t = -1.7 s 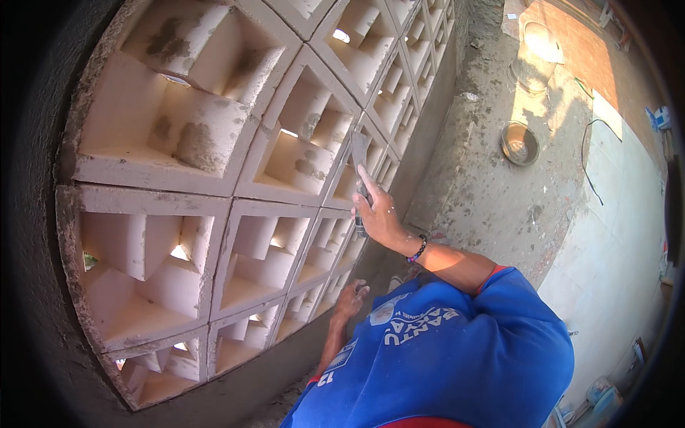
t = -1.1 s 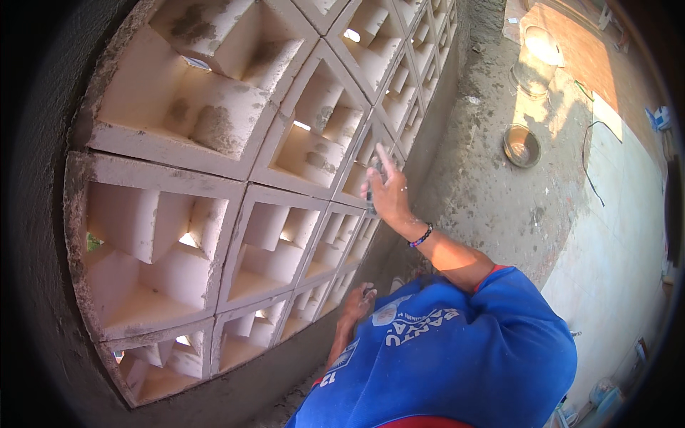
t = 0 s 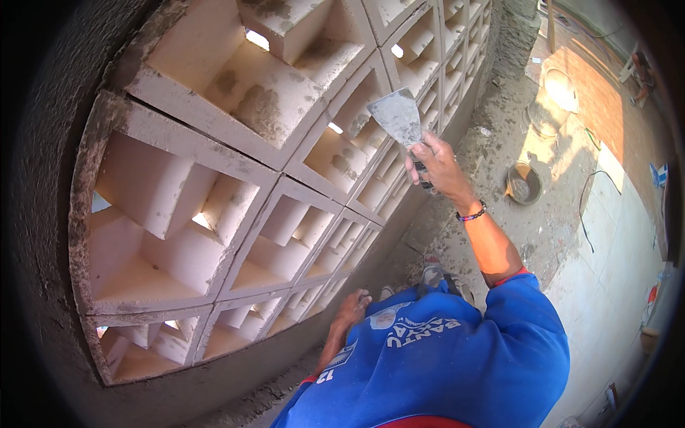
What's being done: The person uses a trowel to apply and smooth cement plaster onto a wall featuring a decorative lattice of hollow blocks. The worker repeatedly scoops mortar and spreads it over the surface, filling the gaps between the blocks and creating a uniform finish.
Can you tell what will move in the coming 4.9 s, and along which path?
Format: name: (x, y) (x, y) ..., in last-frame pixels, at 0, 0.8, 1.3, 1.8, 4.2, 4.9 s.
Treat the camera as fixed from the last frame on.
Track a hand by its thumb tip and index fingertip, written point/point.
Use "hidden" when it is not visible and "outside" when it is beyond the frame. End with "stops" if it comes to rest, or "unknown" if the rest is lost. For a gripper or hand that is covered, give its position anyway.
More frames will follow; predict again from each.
metal scraper trowel with black handle: (406, 132) (387, 141) (388, 148) (383, 162) (387, 128) (436, 55)
left hand: (369, 299)/(365, 292) (372, 297)/(368, 290) (373, 296)/(368, 290) (368, 297)/(364, 292) (381, 294)/(377, 287) (381, 290)/(377, 283)
right hand: (415, 145)/(406, 146) (402, 150)/(396, 158) (407, 157)/(407, 166) (380, 190)/(382, 159) (416, 169)/(400, 131) (437, 97)/(439, 63)

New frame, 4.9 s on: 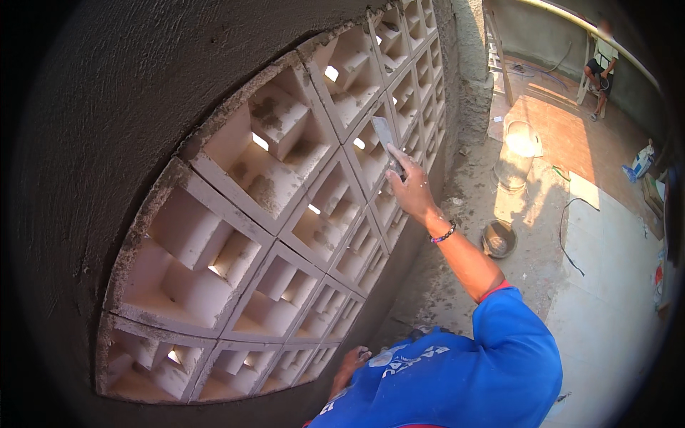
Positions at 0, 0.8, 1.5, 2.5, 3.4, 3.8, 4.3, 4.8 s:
metal scraper trowel with black handle: (387, 143) (379, 74) (450, 35) (347, 121) (327, 76) (340, 83) (338, 78) (354, 80)
left hand: (370, 354)/(365, 350) (368, 345)/(363, 343) (373, 340)/(368, 339) (364, 348)/(360, 348) stops
right hand: (391, 177)/(390, 150) (407, 83)/(406, 83) (424, 69)/(411, 68) (369, 149)/(355, 117) (350, 115)/(333, 83) (355, 117)/(342, 86) (351, 110)/(338, 79) (376, 116)/(356, 84)

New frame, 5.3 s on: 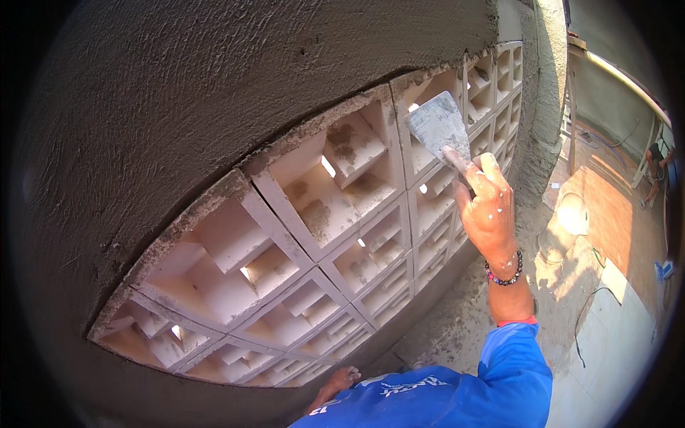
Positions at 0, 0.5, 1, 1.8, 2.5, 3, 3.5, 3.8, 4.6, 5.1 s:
metal scraper trowel with black handle: (446, 139) (389, 141) (370, 164) (405, 173) (261, 148) (291, 122) (289, 126) (322, 104) (307, 187) (326, 151)
left hand: (359, 376)/(356, 372) (357, 377)/(354, 375) (354, 380)/(352, 377) (355, 386)/(354, 383) (369, 385)/(368, 382) (372, 379)/(371, 376) (374, 376)/(372, 374) (374, 374)/(372, 371) (371, 375)/(369, 372) (370, 378)/(368, 376)
right hand: (463, 189)/(453, 152) (410, 181)/(397, 147) (379, 213)/(365, 176) (411, 223)/(415, 179) (314, 133)/(275, 112) (342, 100)/(317, 89) (348, 109)/(304, 103) (381, 82)/(339, 78) (373, 199)/(314, 180) (398, 167)/(346, 142)

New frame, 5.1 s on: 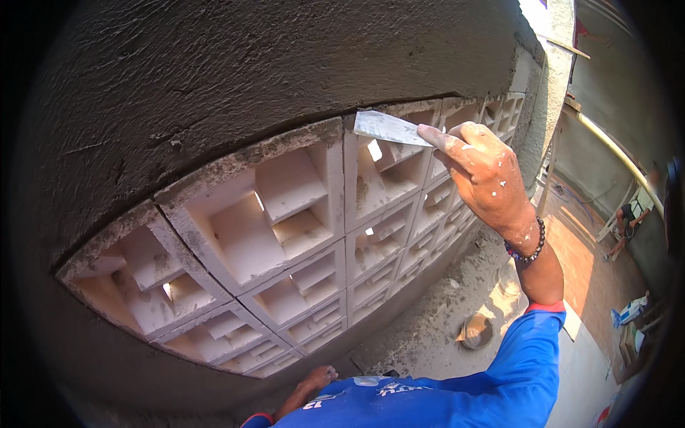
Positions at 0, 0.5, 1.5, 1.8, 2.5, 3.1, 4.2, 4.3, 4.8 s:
metal scraper trowel with black handle: (405, 132) (427, 131) (284, 136) (178, 177) (306, 143) (269, 86) (65, 235) (76, 229) (101, 268)
left hand: (337, 375)/(334, 374) (336, 375)/(332, 373) (338, 379)/(335, 378) (330, 382)/(327, 381) (323, 385)/(320, 382) (322, 388)/(319, 385) (321, 395)/(319, 395) (320, 396)/(318, 396) (309, 396)/(307, 396)
right hand: (453, 159)/(429, 128) (471, 155)/(453, 125) (370, 132)/(316, 113) (255, 169)/(178, 155) (398, 183)/(330, 141) (289, 85)/(305, 64) (76, 235)/(58, 223) (89, 233)/(67, 218) (127, 271)/(84, 271)

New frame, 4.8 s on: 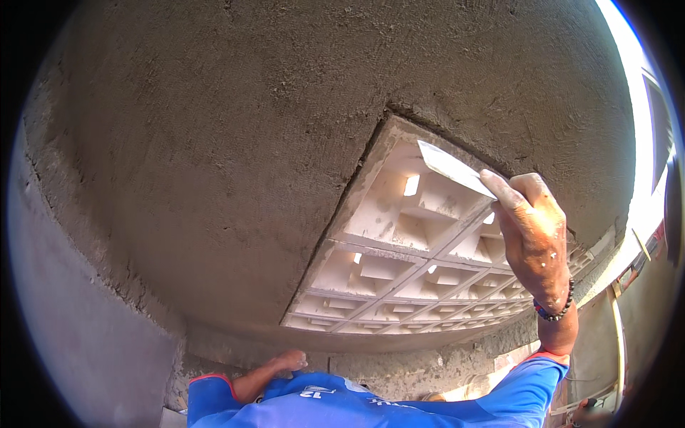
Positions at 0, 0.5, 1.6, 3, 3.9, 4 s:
metal scraper trowel with black handle: (469, 178) (453, 159) (422, 184) (401, 212) (433, 166) (433, 164)
left hand: (306, 366)/(300, 364) (304, 370)/(299, 371) (276, 371)/(271, 369) (256, 369)/(254, 365) (248, 368)/(245, 365) (247, 368)/(244, 365)
right hand: (504, 207)/(487, 174) (492, 193)/(474, 157) (412, 212)/(417, 190) (389, 249)/(399, 227) (455, 211)/(452, 170) (458, 207)/(455, 166)

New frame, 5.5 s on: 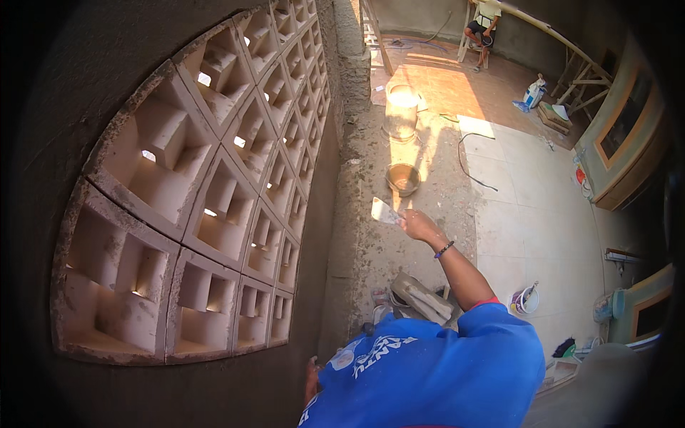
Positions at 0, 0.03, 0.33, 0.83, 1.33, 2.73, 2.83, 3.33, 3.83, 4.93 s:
metal scraper trowel with black handle: (392, 216) (399, 224) (436, 279) (435, 241) (428, 209) (384, 153) (384, 156) (344, 74) outside outside
left hand: (327, 364)/(324, 358) (325, 364)/(322, 358) (323, 337)/(319, 331) (328, 211)/(324, 206) (342, 67)/(338, 61) (330, 114)/(326, 115) (330, 153)/(326, 155) (390, 254)/(389, 255) (397, 264)/(397, 264) (361, 249)/(358, 251)
right hand: (400, 222)/(401, 219) (407, 231)/(409, 227) (443, 286)/(445, 286) (438, 250)/(441, 253) (438, 219)/(437, 222) (393, 155)/(390, 155) (391, 154)/(387, 155) (357, 70)/(347, 68) outside outside

